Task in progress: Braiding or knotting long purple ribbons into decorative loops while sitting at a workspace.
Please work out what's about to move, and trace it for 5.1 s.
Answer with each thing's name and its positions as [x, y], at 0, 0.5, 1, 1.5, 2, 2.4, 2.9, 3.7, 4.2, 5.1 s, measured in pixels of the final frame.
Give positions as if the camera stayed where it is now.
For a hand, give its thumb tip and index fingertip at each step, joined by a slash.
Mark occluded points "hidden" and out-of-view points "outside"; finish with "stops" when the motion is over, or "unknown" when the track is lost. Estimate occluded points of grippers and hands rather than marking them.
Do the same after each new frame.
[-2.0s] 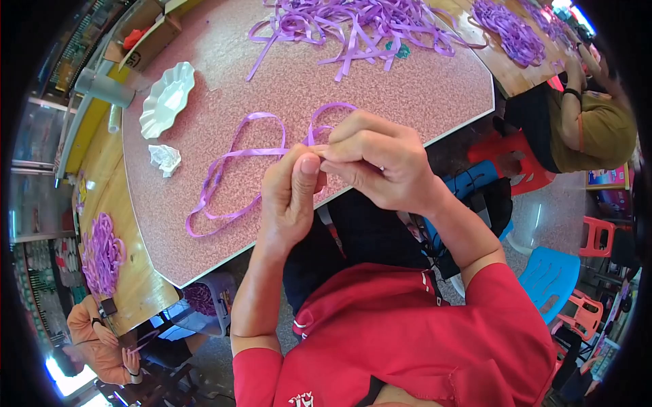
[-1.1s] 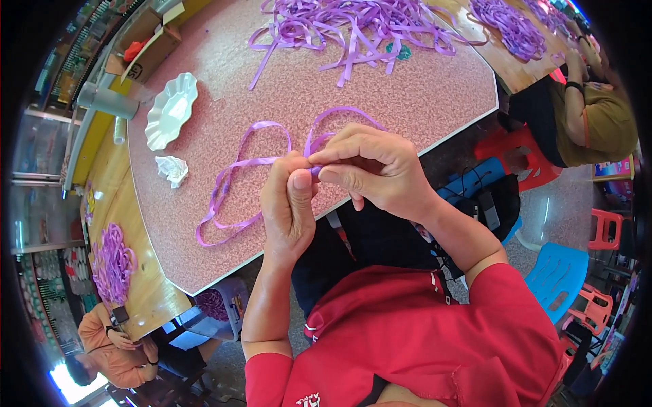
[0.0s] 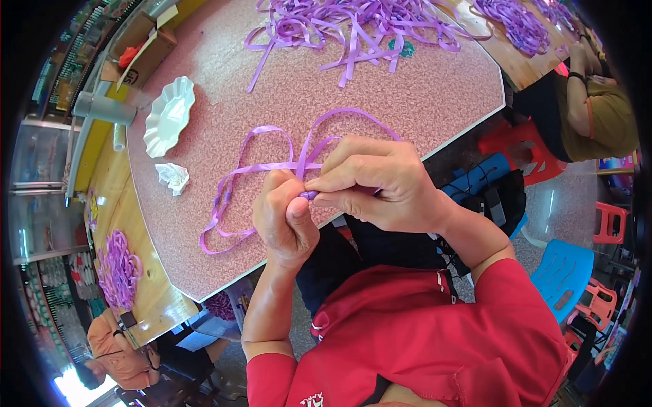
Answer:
purple ribbon with clasp ends: [338, 111] [343, 109] [339, 110] [340, 108] [346, 108] [346, 106] [341, 106] [342, 97] [346, 97] [303, 147]
left hand: [308, 198]/[304, 187] [288, 180]/[301, 173] [288, 177]/[315, 185] [299, 181]/[316, 176] [300, 189]/[319, 185] [305, 168]/[327, 177] [307, 167]/[326, 174] [306, 181]/[321, 176] [298, 162]/[321, 168] [273, 165]/[304, 159]
right hand: [328, 200]/[318, 188] [316, 187]/[309, 174] [326, 186]/[321, 175] [326, 186]/[318, 173] [327, 197]/[323, 187] [327, 177]/[324, 165] [334, 178]/[330, 163] [327, 183]/[323, 168] [325, 174]/[315, 161] [321, 139]/[298, 129]

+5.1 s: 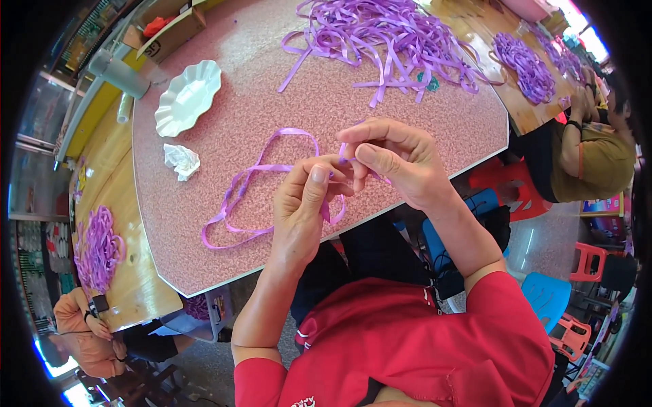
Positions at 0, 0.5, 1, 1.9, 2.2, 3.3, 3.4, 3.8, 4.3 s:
purple ribbon with clasp ends: [343, 155] [369, 123] [369, 122] [378, 126] [382, 126] [371, 132] [372, 131] [375, 134] [377, 137]
left hand: [310, 166]/[338, 166] [333, 169]/[349, 172] [335, 170]/[343, 167] [316, 168]/[339, 185] [321, 175]/[346, 183] [325, 169]/[336, 166] [327, 171]/[341, 170] [334, 180]/[346, 184] [339, 177]/[348, 187]
right hand: [365, 151]/[342, 137] [359, 163]/[345, 148] [358, 162]/[342, 149] [339, 164]/[336, 153] [337, 168]/[340, 156] [370, 175]/[370, 164] [366, 184]/[366, 172] [362, 194]/[363, 182] [368, 193]/[366, 182]

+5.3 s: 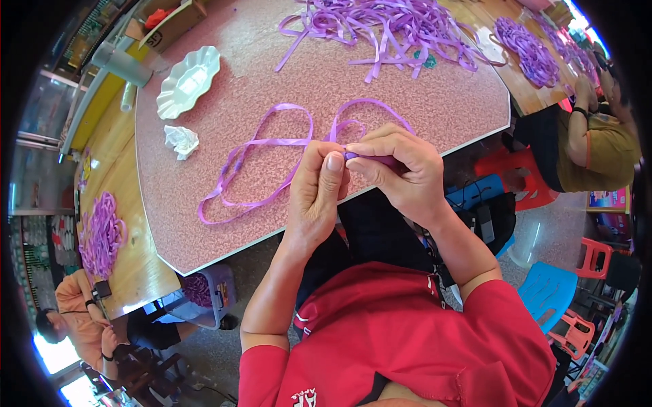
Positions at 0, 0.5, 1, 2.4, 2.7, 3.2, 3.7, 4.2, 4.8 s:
purple ribbon with clasp ends: [360, 101] [366, 99] [370, 98] [374, 92] [374, 92] [376, 93] [373, 94] [368, 97] [360, 97]
left hand: [336, 155]/[348, 159] [340, 168]/[340, 164] [345, 181]/[346, 174] [342, 146]/[356, 161] [338, 135]/[354, 160] [337, 145]/[350, 170] [340, 144]/[356, 151] [340, 152]/[341, 150] [349, 158]/[344, 150]
right hand: [355, 165]/[355, 149] [355, 167]/[356, 155] [363, 178]/[361, 167] [358, 161]/[363, 148] [364, 153]/[367, 139] [360, 162]/[361, 146] [366, 159]/[367, 147] [363, 157]/[358, 143] [361, 157]/[359, 145]

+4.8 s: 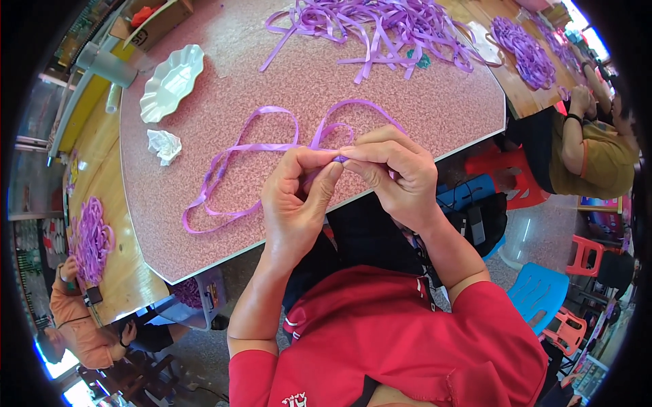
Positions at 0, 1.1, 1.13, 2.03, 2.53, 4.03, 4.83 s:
purple ribbon with clasp ends: [350, 102] [353, 95] [354, 94] [356, 91] [359, 100] [370, 90] [363, 91]
left hand: [337, 167]/[332, 159] [325, 156]/[332, 160] [323, 156]/[330, 160] [331, 160]/[324, 165] [326, 161]/[331, 175] [301, 130]/[343, 157] [331, 166]/[334, 161]
right hand: [350, 166]/[348, 154] [345, 161]/[341, 151] [344, 161]/[339, 152] [341, 166]/[335, 159] [344, 174]/[346, 159] [346, 158]/[349, 144] [346, 167]/[347, 149]

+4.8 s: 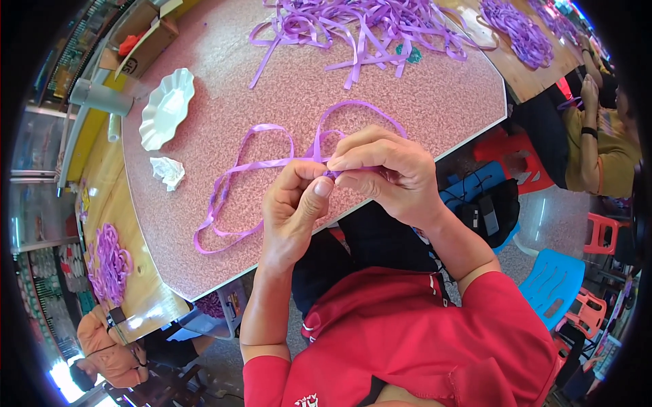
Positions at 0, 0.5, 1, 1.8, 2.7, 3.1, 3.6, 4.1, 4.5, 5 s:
purple ribbon with clasp ends: [347, 102] [316, 122] [329, 109] [343, 110] [317, 133] [335, 131] [314, 106] [333, 112] [317, 132] [291, 160]
left hand: [324, 182]/[329, 175] [317, 173]/[321, 161] [304, 162]/[309, 144] [315, 148]/[318, 126] [133, 163]/[132, 148] [148, 176]/[148, 165] [144, 197]/[141, 184] [142, 205]/[141, 189] [147, 208]/[147, 192] [149, 212]/[148, 198]
right hand: [339, 182]/[337, 165] [338, 153]/[325, 139] [333, 158]/[328, 140] [347, 142]/[327, 145] [501, 56]/[468, 35] [504, 66]/[481, 44] [518, 74]/[510, 62] [529, 83]/[527, 79] [544, 105]/[545, 101] [548, 104]/[550, 113]

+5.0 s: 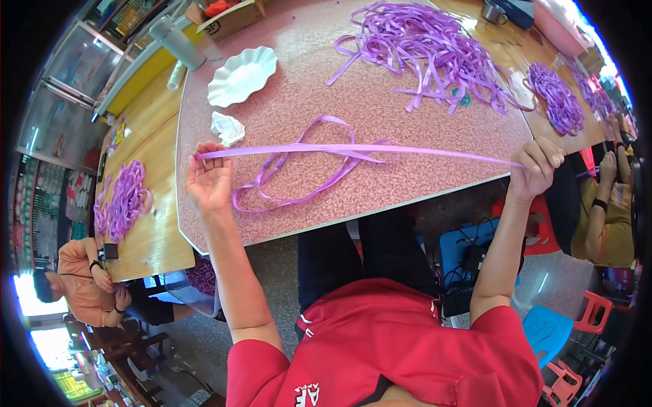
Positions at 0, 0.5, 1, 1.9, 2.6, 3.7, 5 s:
purple ribbon with clasp ends: [357, 148] [375, 162] [365, 144] [389, 123] [358, 128] [360, 157] [371, 143]
left hand: [191, 160]/[195, 147] [185, 166]/[188, 153] [180, 165]/[183, 153] [186, 166]/[189, 153] [194, 163]/[200, 151] [340, 146]/[344, 143] [367, 165]/[366, 157]
right hand: [561, 156]/[562, 163] [539, 136]/[532, 133] [505, 117]/[495, 100] [540, 128]/[542, 105] [522, 124]/[523, 106] [384, 158]/[375, 141] [382, 162]/[373, 148]

